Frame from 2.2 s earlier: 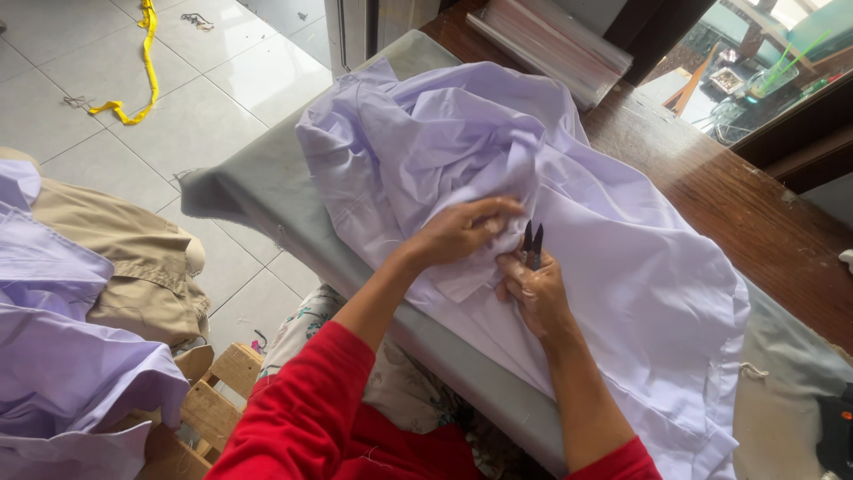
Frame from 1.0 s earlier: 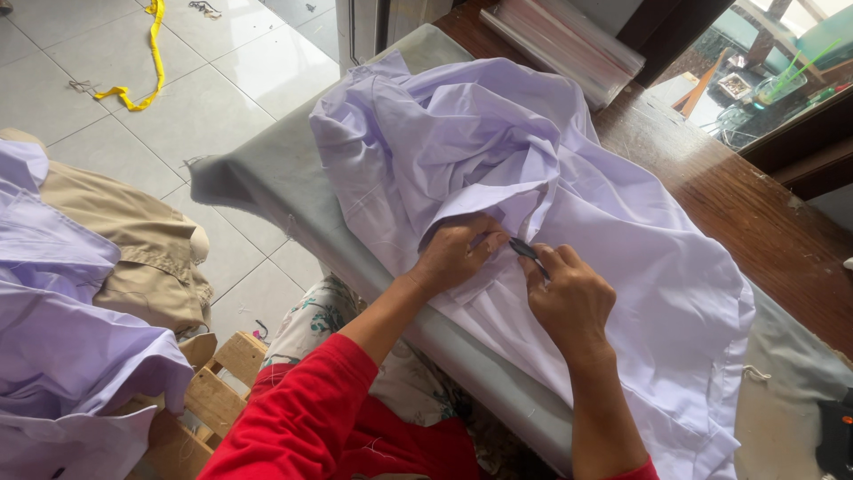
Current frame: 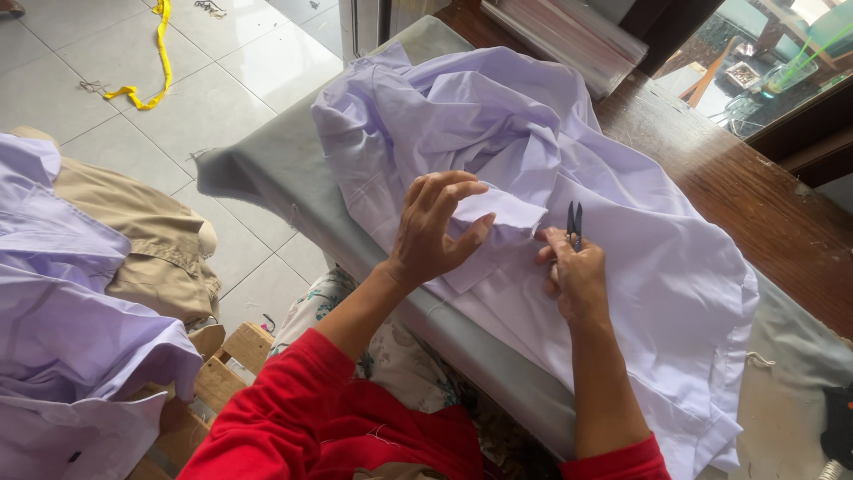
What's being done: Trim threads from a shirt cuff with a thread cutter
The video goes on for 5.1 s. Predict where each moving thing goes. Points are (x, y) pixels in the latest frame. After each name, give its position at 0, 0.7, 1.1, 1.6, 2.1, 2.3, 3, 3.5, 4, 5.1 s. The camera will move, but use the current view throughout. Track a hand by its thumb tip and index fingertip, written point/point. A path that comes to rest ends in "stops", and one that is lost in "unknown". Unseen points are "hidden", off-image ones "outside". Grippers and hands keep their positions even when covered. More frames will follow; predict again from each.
black thread cutter: (574, 228) (567, 224) (568, 226) (589, 231) (547, 230) (544, 233) (539, 236) (572, 226) (591, 230) (559, 240)
left hand: (493, 216)/(485, 187) (466, 286)/(465, 286) (532, 248)/(529, 217) (512, 245)/(508, 228) (506, 231)/(505, 217) (506, 232)/(506, 220) (485, 201)/(494, 201) (427, 281)/(437, 269) (466, 202)/(474, 197) (515, 246)/(502, 289)
right hand: (551, 227)/(541, 235) (536, 223)/(537, 230) (545, 229)/(541, 233) (555, 229)/(549, 237) (540, 231)/(546, 236) (539, 227)/(543, 236) (509, 241)/(523, 261) (552, 221)/(557, 240) (562, 219)/(563, 220) (532, 235)/(533, 216)

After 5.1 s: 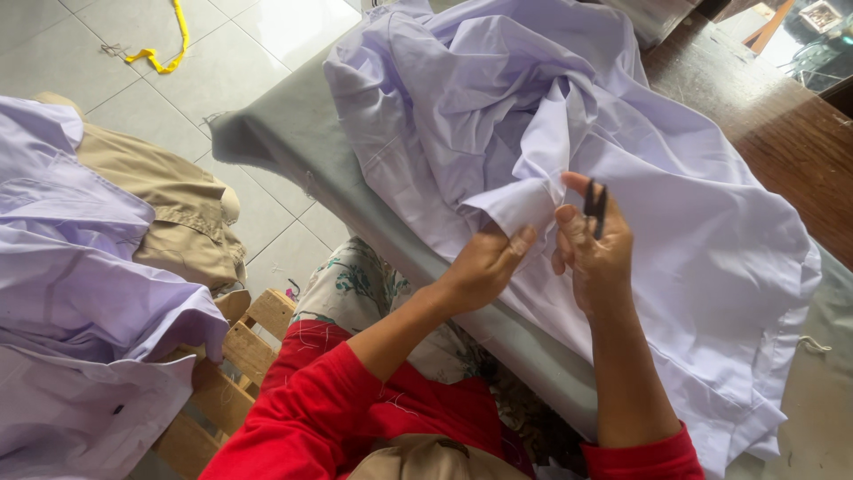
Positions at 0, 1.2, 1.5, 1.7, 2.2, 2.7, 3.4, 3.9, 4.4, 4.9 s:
black thread cutter: (594, 211) (622, 197) (599, 206) (570, 203) (584, 208) (606, 203) (610, 204) (542, 220) (553, 338) (592, 221)
left hand: (545, 218)/(529, 264) (521, 182)/(513, 185) (500, 147)/(496, 154) (468, 150)/(476, 146) (451, 137)/(479, 178) (438, 128)/(488, 134) (537, 207)/(528, 182) (508, 177)/(520, 179) (495, 167)/(509, 166) (520, 202)/(510, 178)
right hand: (565, 206)/(566, 184) (585, 193)/(569, 189) (578, 194)/(564, 201) (550, 195)/(539, 223) (535, 218)/(537, 220) (586, 193)/(584, 215) (564, 199)/(570, 197) (521, 206)/(526, 213) (529, 361)/(526, 365) (574, 220)/(572, 203)

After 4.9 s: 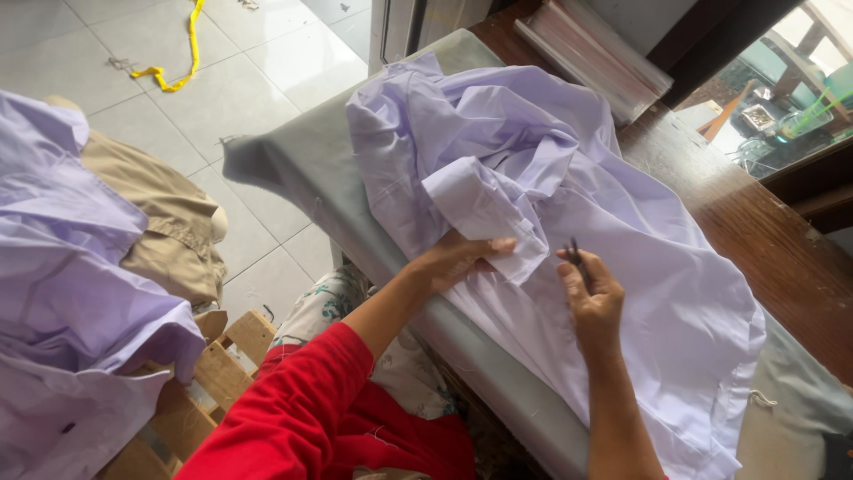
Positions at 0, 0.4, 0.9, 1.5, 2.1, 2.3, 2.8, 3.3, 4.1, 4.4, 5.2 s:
black thread cutter: (580, 265) (560, 275) (555, 277) (556, 281) (587, 275) (598, 303) (550, 285) (561, 281) (550, 285) (547, 281) (568, 293)
left hand: (518, 242)/(507, 221) (506, 244)/(510, 233) (507, 251)/(510, 239) (512, 258)/(508, 236) (528, 259)/(508, 238) (527, 254)/(509, 242) (526, 266)/(508, 241) (520, 254)/(509, 240) (517, 262)/(508, 250) (518, 263)/(510, 252) (525, 254)/(513, 247)
right hand: (564, 263)/(562, 248) (540, 272)/(545, 263) (536, 278)/(541, 267) (540, 278)/(544, 277) (560, 273)/(559, 275) (565, 303)/(561, 312) (539, 283)/(533, 310) (565, 294)/(551, 294) (545, 288)/(554, 280) (547, 283)/(551, 284) (529, 297)/(533, 288)

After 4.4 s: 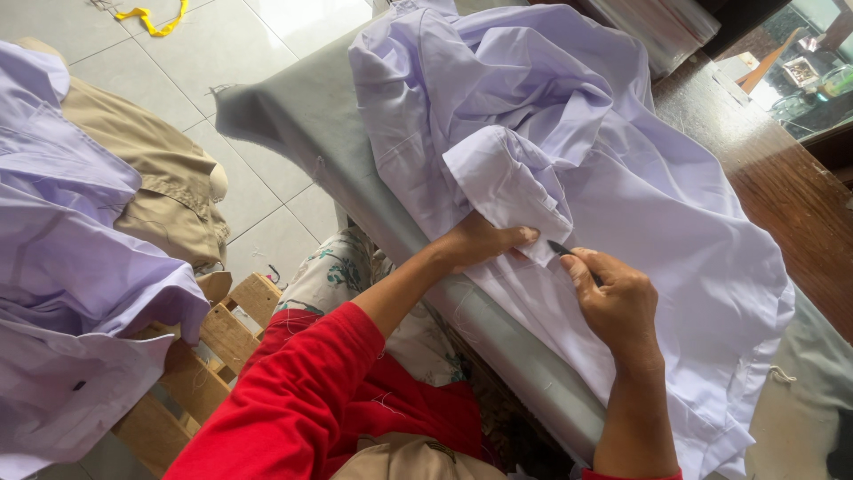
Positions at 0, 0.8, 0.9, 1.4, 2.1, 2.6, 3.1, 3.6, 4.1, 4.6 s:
lavender shirt: (600, 180) (602, 188) (598, 185) (595, 182) (597, 184) (599, 187) (599, 184) (598, 189) (615, 196) (617, 200)
black thread cutter: (566, 255) (591, 269) (577, 271) (596, 262) (577, 286) (550, 282) (580, 252) (584, 247) (591, 248) (622, 252)
left hand: (536, 235)/(527, 222) (545, 225)/(530, 217) (540, 226)/(527, 220) (529, 218)/(527, 202) (528, 217)/(525, 204) (531, 219)/(525, 202) (534, 221)/(526, 207) (538, 230)/(527, 212) (536, 256)/(558, 247) (562, 250)/(563, 243)
right hand: (567, 257)/(570, 257) (548, 272)/(552, 262) (540, 268)/(546, 247) (569, 250)/(561, 287) (559, 286)/(542, 275) (529, 292)/(529, 272) (544, 250)/(545, 251) (561, 243)/(562, 264) (560, 250)/(566, 273) (584, 250)/(573, 269)

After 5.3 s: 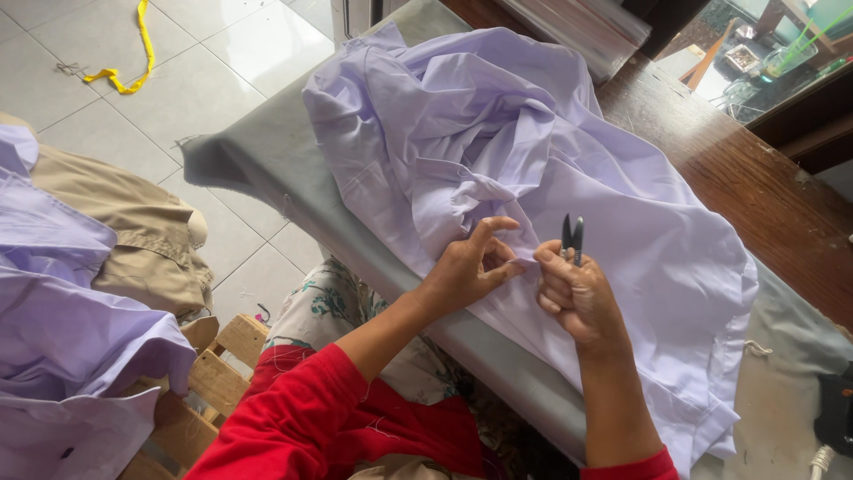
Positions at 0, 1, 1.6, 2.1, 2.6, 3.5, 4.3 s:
lavender shirt: (562, 193) (548, 190) stops
black thread cutter: (570, 240) (530, 253) (526, 253) (541, 247) (526, 252) (528, 254) (509, 275)
left hand: (518, 269)/(516, 225) (498, 238)/(498, 223) (494, 234)/(494, 219) (491, 234)/(495, 219) stops
right hand: (542, 251)/(536, 253) (521, 252)/(530, 249) (516, 255)/(529, 253) (527, 248)/(533, 251) (515, 247)/(514, 249) (517, 254)/(527, 254) (482, 277)/(486, 287)

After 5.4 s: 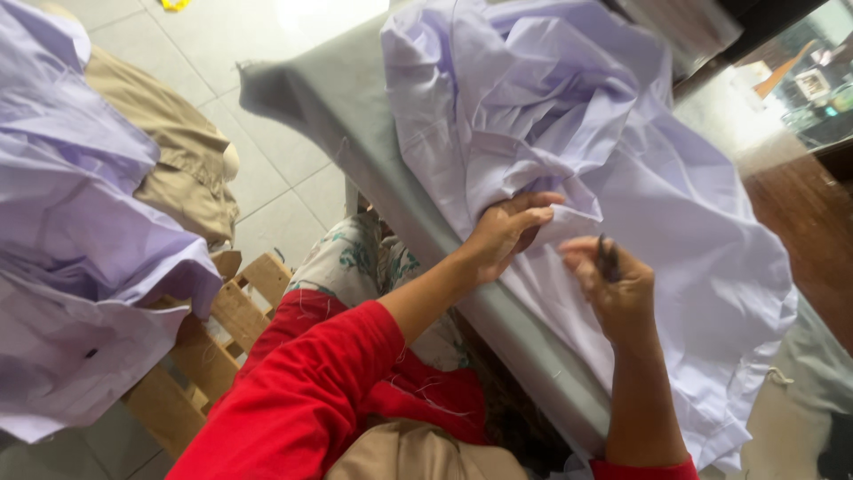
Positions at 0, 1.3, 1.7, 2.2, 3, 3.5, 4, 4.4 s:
black thread cutter: (608, 260) (603, 260) (599, 245) (581, 251) (583, 246) (594, 246) (590, 248) (617, 254)
left hand: (548, 215)/(560, 195) (559, 229)/(565, 208) (563, 228)/(565, 211) (568, 236)/(567, 214) (557, 226)/(549, 209) (553, 223)/(545, 209) (552, 229)/(559, 216) (552, 229)/(558, 216)
right hand: (568, 258)/(566, 246) (572, 238)/(583, 228) (592, 244)/(598, 245) (566, 247)/(568, 252) (567, 245)/(579, 246) (579, 243)/(582, 250) (574, 242)/(582, 247) (583, 242)/(601, 227)

